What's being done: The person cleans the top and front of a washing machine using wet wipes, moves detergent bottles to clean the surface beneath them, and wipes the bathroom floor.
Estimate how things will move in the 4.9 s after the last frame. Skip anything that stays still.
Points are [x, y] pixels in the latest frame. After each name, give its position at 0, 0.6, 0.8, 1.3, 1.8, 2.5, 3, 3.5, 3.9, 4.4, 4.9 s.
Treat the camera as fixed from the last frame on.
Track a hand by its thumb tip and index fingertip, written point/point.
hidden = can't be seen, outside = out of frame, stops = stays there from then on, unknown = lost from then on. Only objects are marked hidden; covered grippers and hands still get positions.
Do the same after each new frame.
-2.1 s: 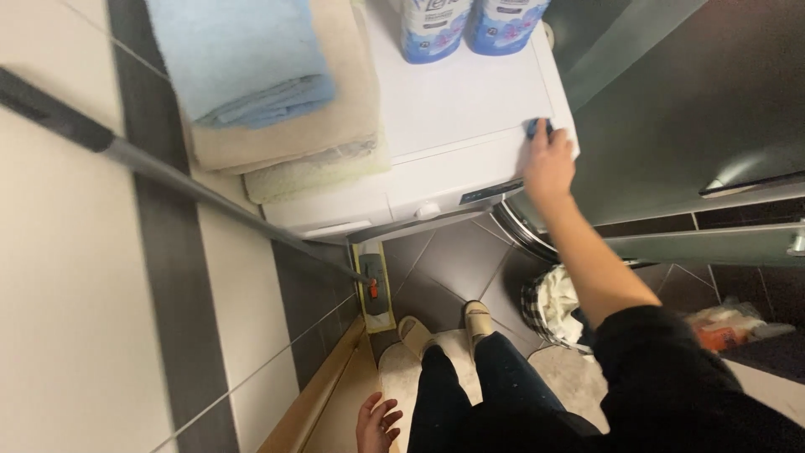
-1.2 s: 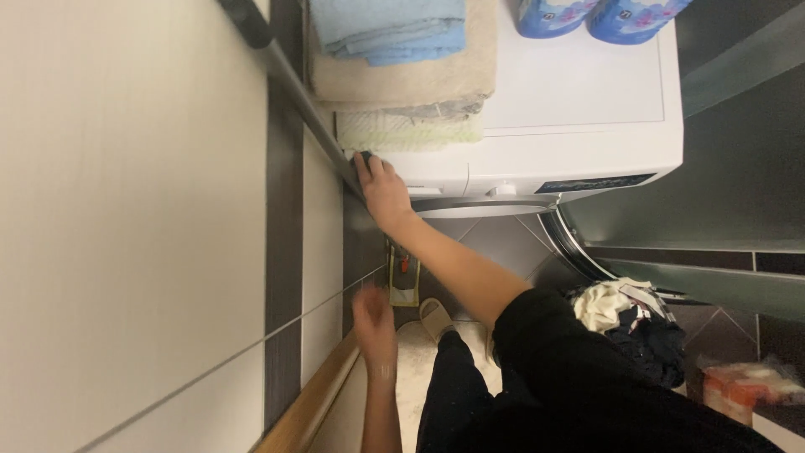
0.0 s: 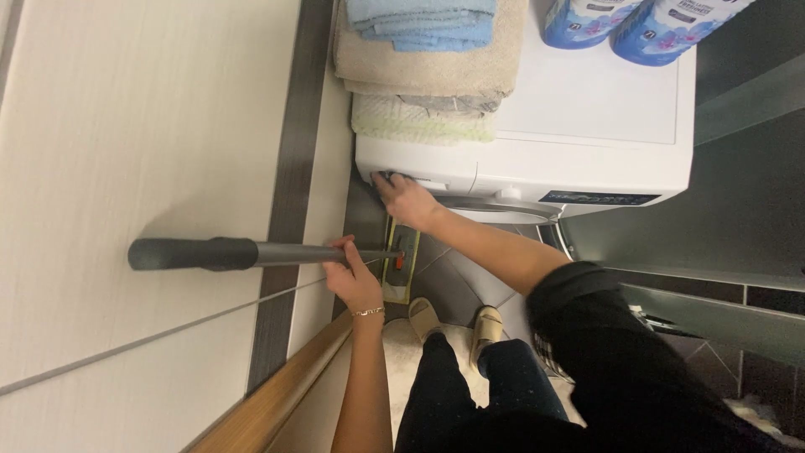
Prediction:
dark blue cloth: [385, 177] [406, 186] [410, 188] [407, 186] [446, 195] [402, 161] [359, 157] [506, 228] [452, 222] [497, 177] [656, 184]
flat mop with grey handle: [330, 254] [328, 263] [326, 268] [326, 270] [329, 242] [335, 200] [331, 203] [337, 200] [339, 187] [302, 170] [302, 170]
left hand: [346, 242]/[349, 242] [348, 247]/[356, 249] [345, 249]/[356, 250] [344, 250]/[354, 252] [353, 236]/[357, 238] [359, 203]/[347, 208] [360, 205]/[346, 213] [367, 201]/[351, 209] [375, 198]/[352, 205] [396, 283]/[377, 278] [391, 310]/[376, 302]
right hand: [391, 199]/[389, 194] [401, 203]/[398, 197] [405, 206]/[405, 201] [411, 196]/[403, 189] [441, 217]/[440, 216] [406, 177]/[406, 147] [377, 191]/[365, 170] [494, 225]/[491, 214] [460, 239]/[458, 232] [480, 200]/[483, 203] [660, 203]/[649, 200]

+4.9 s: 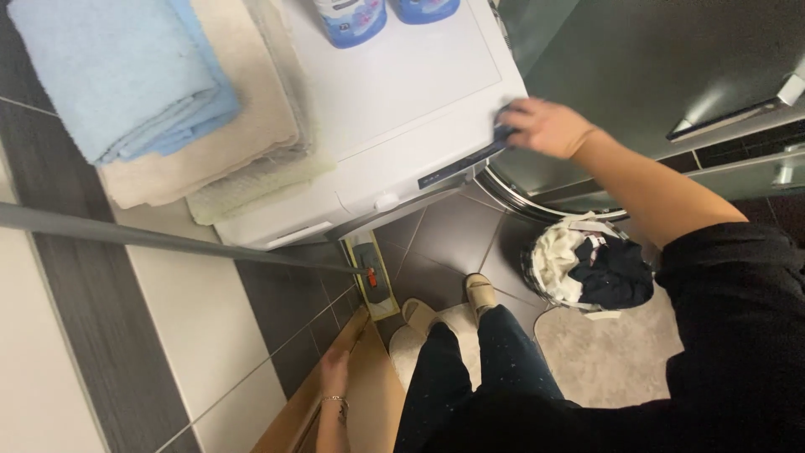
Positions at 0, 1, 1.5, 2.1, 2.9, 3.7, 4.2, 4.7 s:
dark blue cloth: [504, 123] [399, 201] [318, 220] [493, 99] [488, 271] [551, 347] [535, 256] [535, 256]
left hand: [346, 352]/[334, 349] [346, 371]/[339, 364] [347, 360]/[343, 354] [353, 350]/[351, 345] [375, 340]/[373, 336] [466, 330]/[461, 320] [539, 372]/[534, 363] [512, 363]/[514, 358]
right hand: [517, 138]/[506, 141] [399, 207]/[414, 201] [327, 219]/[318, 202] [509, 138]/[503, 96] [520, 297]/[501, 279] [605, 375]/[599, 354] [598, 317]/[591, 304] [571, 295]/[562, 282]

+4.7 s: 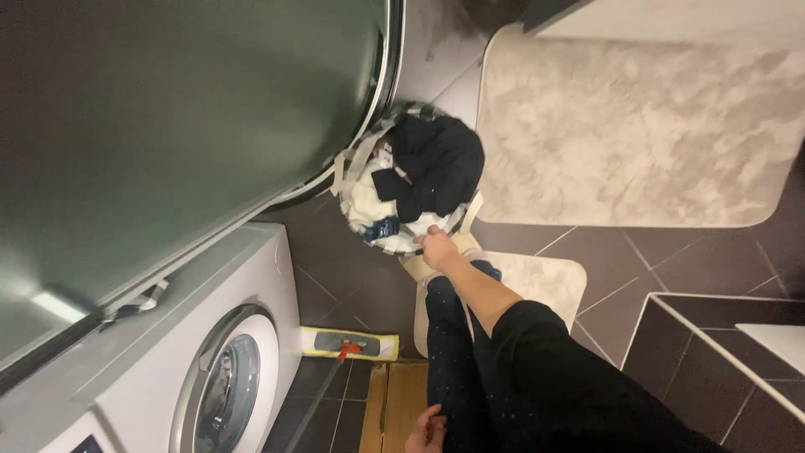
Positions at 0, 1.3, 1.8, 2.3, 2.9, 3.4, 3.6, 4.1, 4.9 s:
checkered laundry basket with clothes: [410, 180] [408, 176] [415, 176] [473, 202] [586, 179] [578, 168] stops
white wet wipe: [424, 230] [473, 236] [467, 237] [613, 289] [660, 253] [625, 205] [592, 233] [471, 199] [444, 37]
left hand: [438, 422]/[438, 406] [365, 183]/[341, 172] [364, 183]/[351, 182] [385, 217]/[385, 226] [586, 193]/[586, 197] [540, 195]/[541, 183] [482, 252]/[481, 241] [442, 336]/[446, 324] [476, 288]/[468, 268]
right hand: [429, 249]/[413, 242] [461, 220]/[469, 209] [453, 223]/[461, 205] [589, 261]/[604, 261] [647, 229]/[651, 228] [641, 185]/[647, 179] [602, 211]/[583, 203] [479, 195]/[473, 187] [448, 27]/[462, 29]

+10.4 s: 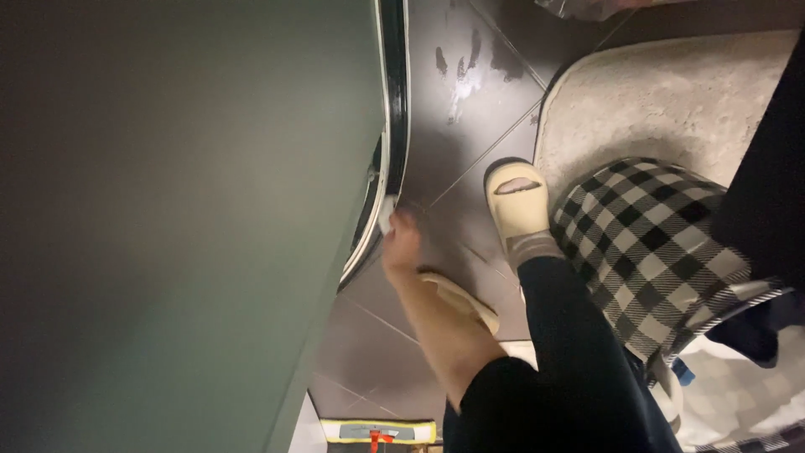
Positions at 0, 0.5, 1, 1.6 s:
white wet wipe: [387, 215] [362, 264] [367, 321] outside
right hand: [393, 231]/[390, 217] [363, 279]/[363, 268] [367, 322]/[367, 315] outside

